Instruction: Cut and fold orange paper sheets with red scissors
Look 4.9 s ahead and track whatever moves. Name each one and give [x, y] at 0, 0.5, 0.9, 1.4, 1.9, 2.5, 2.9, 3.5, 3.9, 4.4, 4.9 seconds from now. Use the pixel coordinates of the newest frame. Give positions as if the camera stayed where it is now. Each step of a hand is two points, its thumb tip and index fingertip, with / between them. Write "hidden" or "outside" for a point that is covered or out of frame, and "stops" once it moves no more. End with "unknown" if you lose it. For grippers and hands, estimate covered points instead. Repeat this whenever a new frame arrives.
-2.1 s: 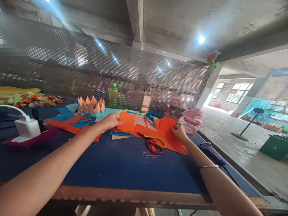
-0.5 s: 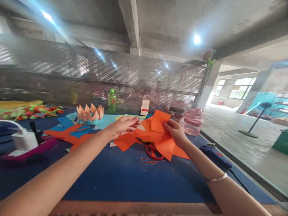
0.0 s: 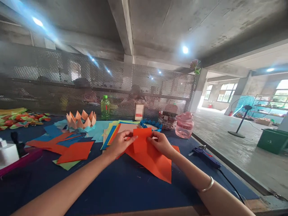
small orange paper square: [142, 140] [130, 134] [132, 138] [133, 139] stops
orange paper strip: [154, 160] [143, 149] [147, 140] stops
left hand: [140, 137]/[137, 136] [131, 130]/[129, 131] [132, 133]/[128, 135] [131, 135]/[128, 128] [132, 136]/[130, 134] stops
right hand: [147, 137]/[147, 139] [145, 145]/[148, 142] [155, 131]/[157, 130] [154, 132]/[155, 131] stops

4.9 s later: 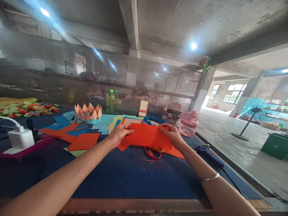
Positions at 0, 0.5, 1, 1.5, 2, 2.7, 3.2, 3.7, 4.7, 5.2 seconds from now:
red-handled scissors: [153, 152] [153, 152] [153, 152] hidden hidden hidden hidden [149, 147] [157, 137] [156, 139]
small orange paper square: [137, 134] [136, 134] [137, 135] [143, 140] [143, 144] [145, 147] [143, 142] [129, 123] [125, 117] [131, 121]
orange paper strip: [150, 136] [149, 136] [150, 138] [154, 149] [154, 151] [155, 152] [152, 145] [141, 118] [139, 109] [144, 114]
left hand: [137, 131]/[135, 129] [136, 131]/[134, 129] [137, 131]/[136, 129] [144, 136]/[146, 134] [146, 142]/[148, 141] [146, 148]/[149, 145] [145, 144]/[146, 141] [132, 124]/[129, 123] [127, 120]/[127, 118] [133, 124]/[134, 122]
right hand: [159, 127]/[159, 128] [162, 123]/[161, 126] [162, 124]/[161, 122] [152, 133]/[149, 132] [151, 134]/[149, 136] [150, 135]/[148, 138] [154, 132]/[150, 129] [150, 146]/[150, 143] [148, 136]/[150, 138] [148, 136]/[151, 141]

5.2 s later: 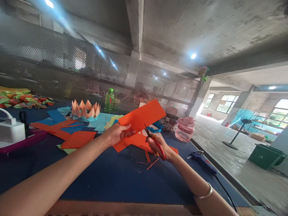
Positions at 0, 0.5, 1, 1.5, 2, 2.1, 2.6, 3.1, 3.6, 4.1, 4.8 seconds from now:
small orange paper square: [130, 122] [131, 124] [131, 125] [131, 124] [132, 124] [131, 124] [133, 126] [134, 127] [134, 127] [136, 130] [137, 132]
orange paper strip: [144, 116] [146, 118] [146, 119] [146, 118] [146, 119] [146, 119] [148, 121] [148, 121] [148, 121] [151, 124] [151, 125]
left hand: [132, 125]/[134, 123] [135, 127]/[136, 123] [134, 127]/[137, 124] [134, 128]/[137, 125] [135, 128]/[136, 124] [135, 128]/[136, 124] [137, 129]/[138, 126] [137, 129]/[138, 127] [138, 129]/[138, 126] [139, 132]/[139, 130] [142, 133]/[143, 132]

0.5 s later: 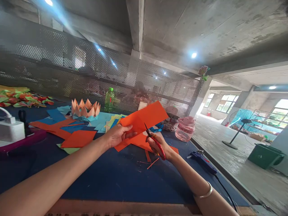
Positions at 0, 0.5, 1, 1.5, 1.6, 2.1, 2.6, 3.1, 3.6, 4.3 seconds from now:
small orange paper square: [131, 123] [131, 124] [131, 124] [132, 124] [132, 124] [133, 126] [134, 126] [134, 126] [136, 130] [137, 131]
orange paper strip: [146, 117] [146, 118] [146, 118] [147, 118] [146, 118] [148, 120] [148, 121] [148, 121] [151, 123] [152, 125]
left hand: [135, 126]/[136, 123] [134, 127]/[137, 124] [134, 127]/[137, 125] [135, 127]/[136, 124] [136, 127]/[136, 123] [137, 128]/[138, 126] [137, 128]/[138, 126] [138, 129]/[138, 126] [139, 131]/[139, 130] [142, 133]/[143, 131]

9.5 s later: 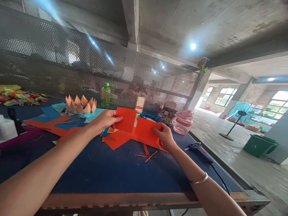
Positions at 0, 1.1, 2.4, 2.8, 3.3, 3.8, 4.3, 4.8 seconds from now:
small orange paper square: [126, 119] [137, 131] [138, 130] [138, 130] [138, 130] [138, 130] [136, 134] [135, 137]
orange paper strip: [148, 130] [146, 133] [146, 131] [146, 131] [146, 131] [145, 131] [144, 134] [144, 136]
left hand: [125, 118]/[123, 120] [140, 131]/[140, 126] [136, 128]/[141, 129] [137, 128]/[142, 129] [138, 128]/[141, 129] [139, 128]/[142, 129] [142, 135]/[145, 131] [142, 139]/[144, 135]
right hand: [152, 128]/[154, 126] [146, 131]/[146, 128] [148, 129]/[149, 126] [148, 129]/[149, 125] [148, 129]/[149, 125] [148, 129]/[148, 125] [145, 132]/[146, 128] [144, 133]/[145, 129]

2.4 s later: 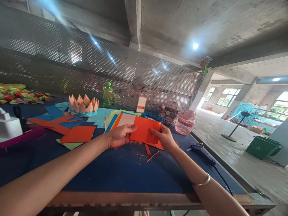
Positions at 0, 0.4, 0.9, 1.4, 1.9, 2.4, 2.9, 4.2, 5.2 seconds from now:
red-handled scissors: [176, 144] [176, 144] [176, 144] [176, 144] [176, 144] [176, 144] hidden [157, 134] [153, 135]
small orange paper square: [140, 130] [140, 129] [140, 130] [140, 129] [138, 133] [137, 136] [136, 136] [128, 117] [131, 122]
orange paper strip: [148, 131] [148, 131] [148, 131] [148, 131] [146, 134] [146, 136] [144, 136] [134, 114] [137, 119]
left hand: [138, 127]/[143, 128] [139, 128]/[144, 128] [140, 128]/[143, 129] [141, 128]/[144, 128] [144, 134]/[147, 130] [144, 139]/[146, 135] [142, 138]/[142, 135] [132, 118]/[131, 117] [135, 121]/[134, 122]
right hand: [150, 129]/[151, 126] [151, 129]/[151, 125] [150, 129]/[151, 125] [150, 129]/[150, 125] [147, 131]/[148, 127] [146, 133]/[147, 129] [152, 126]/[150, 128] [150, 132]/[154, 135] [149, 133]/[149, 138]

